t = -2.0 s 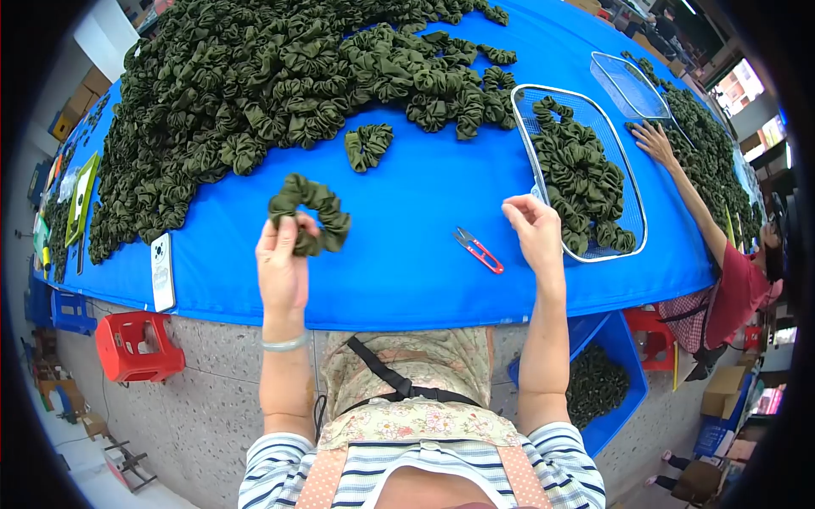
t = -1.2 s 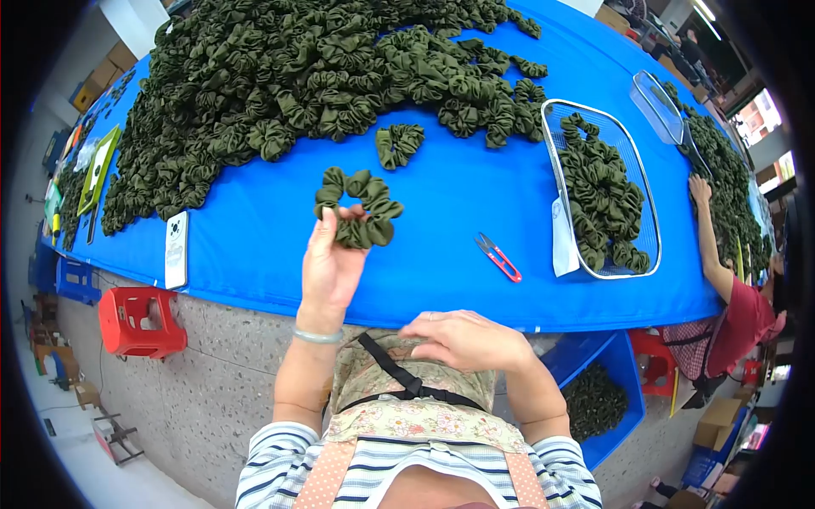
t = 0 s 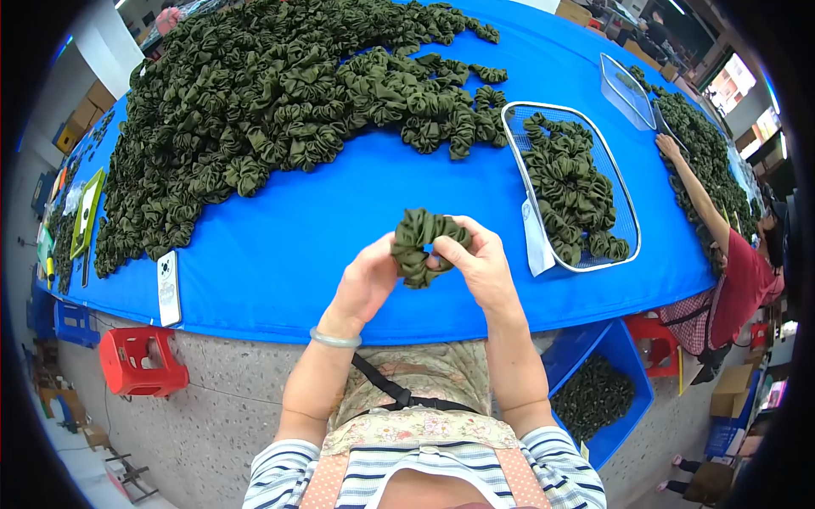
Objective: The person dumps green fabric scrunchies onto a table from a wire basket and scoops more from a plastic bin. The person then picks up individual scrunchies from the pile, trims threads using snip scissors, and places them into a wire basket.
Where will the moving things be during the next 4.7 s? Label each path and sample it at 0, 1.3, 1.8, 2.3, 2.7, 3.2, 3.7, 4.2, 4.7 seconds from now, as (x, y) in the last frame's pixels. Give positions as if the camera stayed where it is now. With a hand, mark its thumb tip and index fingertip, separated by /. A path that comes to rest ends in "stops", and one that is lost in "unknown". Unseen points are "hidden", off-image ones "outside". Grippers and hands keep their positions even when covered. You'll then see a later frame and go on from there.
green fabric scrunchie: (427, 247) (416, 295) (412, 280) (485, 214) hidden hidden hidden hidden hidden
green fabric scrunchie: hidden hidden hidden hidden (310, 140) (408, 246) (395, 240) (425, 275) (432, 262)
left hand: (398, 244)/(419, 228) (375, 273)/(401, 282) (369, 240)/(396, 239) (399, 206)/(400, 194) (323, 152)/(316, 146) (378, 243)/(397, 222) (359, 234)/(378, 222) (372, 250)/(401, 255) (396, 245)/(411, 228)
right hand: (439, 239)/(433, 225) (475, 249)/(450, 252) (417, 285)/(413, 254) (486, 214)/(495, 198) (541, 218)/(559, 199) (419, 244)/(415, 237) (436, 243)/(425, 220) (486, 236)/(467, 238) (463, 253)/(463, 249)

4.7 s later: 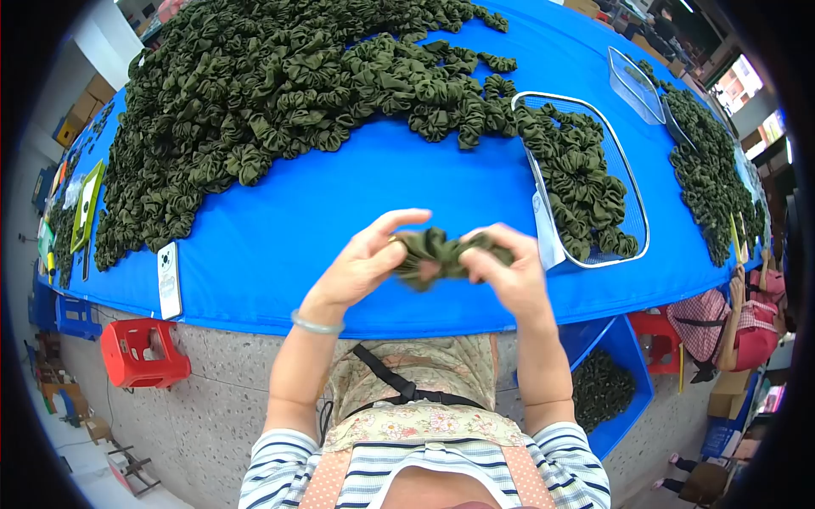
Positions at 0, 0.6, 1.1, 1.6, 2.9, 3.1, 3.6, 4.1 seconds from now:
red thread snips: (483, 260) (483, 260) (470, 244) (484, 252) (484, 252) (484, 252) (484, 252) (486, 240)
green fabric scrunchie: hidden (349, 144) (320, 269) (302, 239) (391, 252) (390, 253) (379, 277) (381, 300)
left hand: (405, 239)/(421, 220) (349, 161)/(346, 160) (290, 282)/(303, 259) (277, 262)/(283, 234) (349, 260)/(373, 236) (344, 253)/(369, 234) (348, 262)/(366, 244) (361, 263)/(369, 275)
right hand: (476, 248)/(475, 244) (548, 211)/(553, 197) (460, 250)/(467, 228) (345, 318)/(343, 306) (411, 264)/(428, 252) (411, 265)/(423, 239) (411, 276)/(415, 243) (485, 248)/(484, 234)

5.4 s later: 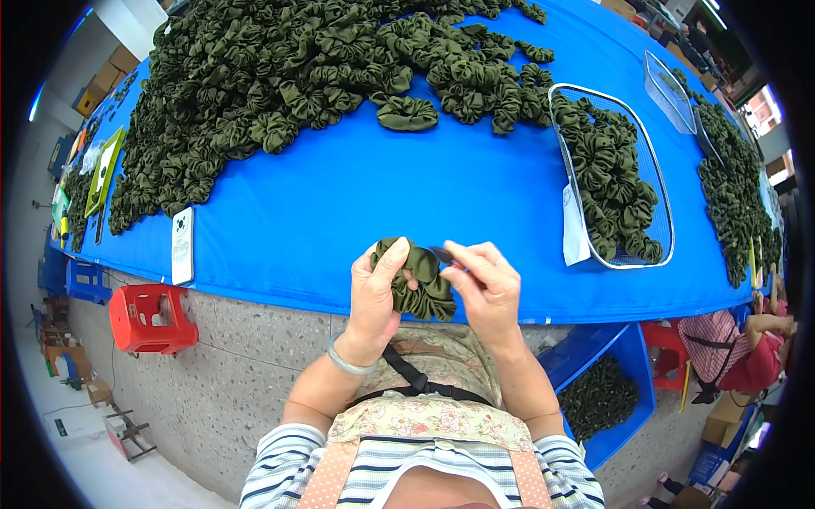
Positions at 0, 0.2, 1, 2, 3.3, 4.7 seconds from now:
red thread snips: (448, 258) (503, 227) (536, 238) stops
green fabric scrunchie: (415, 280) (413, 279) (439, 243) (429, 289) (453, 285) hidden
green fabric scrunchie: (406, 113) (406, 113) (406, 113) (406, 113) (406, 113) (452, 211)
left hand: (399, 244)/(407, 252) (388, 241)/(394, 248) (420, 261)/(430, 230) (421, 273)/(421, 258) (445, 282)/(455, 268) (433, 225)/(446, 200)
right hand: (445, 269)/(452, 240) (493, 244)/(505, 220) (453, 261)/(451, 249) (417, 300)/(425, 255) (468, 266)/(466, 240) (478, 221)/(480, 199)

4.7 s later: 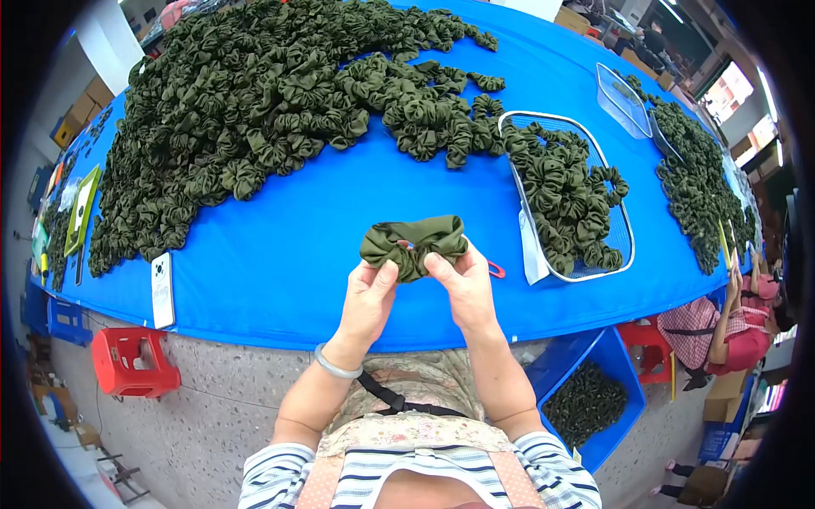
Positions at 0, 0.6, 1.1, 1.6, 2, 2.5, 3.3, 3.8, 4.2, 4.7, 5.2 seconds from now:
green fabric scrunchie: (413, 246) (402, 308) (516, 204) hidden hidden hidden hidden hidden hidden hidden hidden
green fabric scrunchie: (457, 149) (457, 149) (457, 149) (455, 149) (428, 235) (401, 270) (419, 242) (420, 273) (577, 199) hidden hidden
left hand: (391, 263)/(401, 240) (377, 277)/(392, 263) (428, 208)/(428, 191) (456, 150)/(449, 147) (399, 235)/(423, 216) (330, 226)/(352, 238) (396, 255)/(413, 249) (378, 238)/(388, 263) (409, 224)/(419, 214) (402, 138)/(389, 143) (388, 166)/(373, 165)
right hand: (430, 256)/(431, 236) (416, 300)/(402, 270) (518, 214)/(523, 205) (559, 225)/(566, 214) (460, 233)/(459, 205) (445, 277)/(440, 260) (444, 245)/(442, 238) (446, 261)/(436, 253) (574, 216)/(579, 215) (611, 240)/(616, 237) (470, 266)/(478, 251)

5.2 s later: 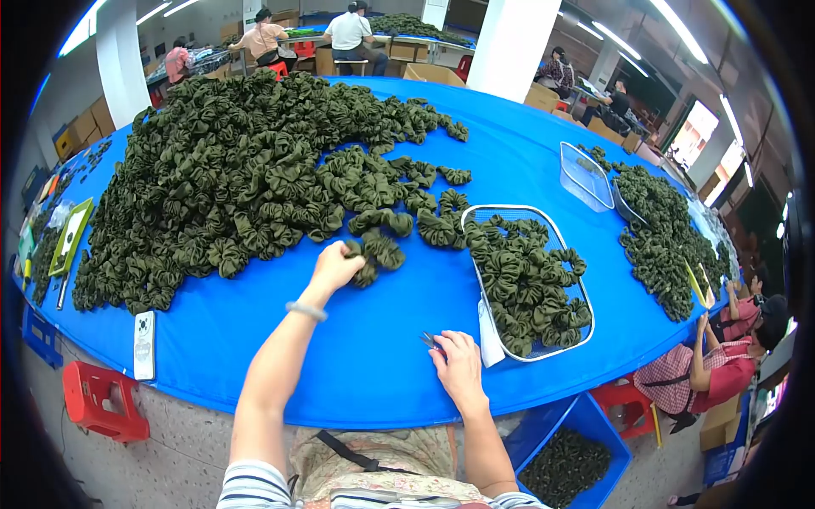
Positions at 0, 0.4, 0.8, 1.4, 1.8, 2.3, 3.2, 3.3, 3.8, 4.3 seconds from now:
green fabric scrunchie: (359, 265) (325, 348) (374, 372) (392, 340) (366, 333) (329, 318) (335, 324) (338, 330) (375, 376) (350, 375)
green fabric scrunchie: (383, 249) (372, 283) stops
left hand: (360, 261)/(347, 260) (321, 346)/(313, 342) (369, 372)/(356, 362) (361, 356)/(370, 335) (354, 351)/(361, 333) (318, 335)/(328, 321) (319, 340)/(334, 327) (326, 346)/(339, 329) (355, 384)/(366, 359) (328, 376)/(351, 355)
right hand: (432, 353)/(439, 339) (426, 352)/(431, 339) (402, 371)/(397, 353) (408, 354)/(411, 336) (414, 354)/(405, 335) (373, 435)/(363, 417) (368, 378)/(377, 351) (374, 366)/(378, 351) (396, 348)/(393, 338) (440, 350)/(446, 340)

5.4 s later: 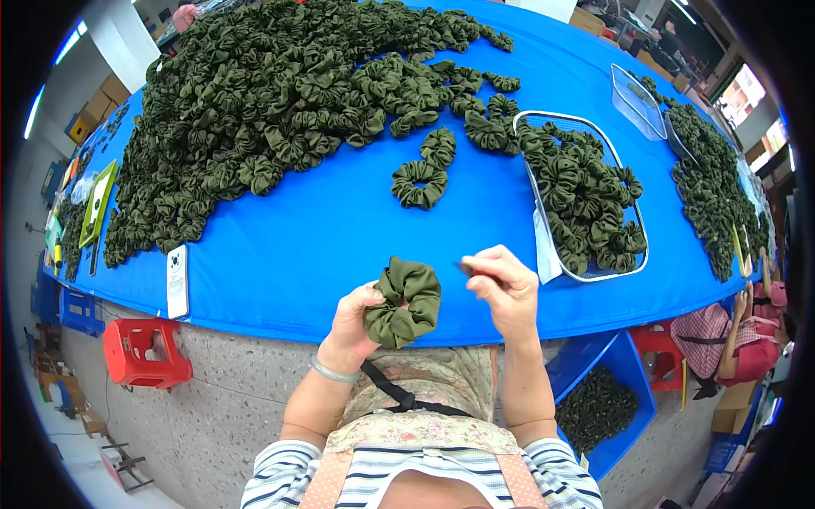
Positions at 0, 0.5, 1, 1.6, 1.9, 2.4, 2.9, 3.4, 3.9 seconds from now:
red thread snips: (469, 270) (501, 259) stops
green fabric scrunchie: (402, 303) (404, 255) (410, 270) (449, 291) (606, 207) (568, 245) (568, 245) (522, 265) hidden
green fabric scrunchie: (419, 185) (419, 185) (419, 185) (419, 185) (425, 184) (394, 180) (432, 251) (411, 252) (421, 267)
left hand: (374, 293)/(411, 274) (399, 275)/(400, 247) (347, 254)/(361, 264) (419, 274)/(428, 251) (418, 206)/(421, 187) (371, 181)/(385, 171) (404, 246)/(420, 230) (383, 250)/(397, 233) (394, 267)/(409, 249)
right hand: (463, 282)/(466, 259) (450, 278)/(453, 242) (480, 269)/(447, 266) (468, 281)/(467, 275) (585, 225)/(603, 210) (394, 379)/(386, 360) (459, 249)/(445, 237) (511, 285)/(522, 260) (506, 271)/(524, 246)

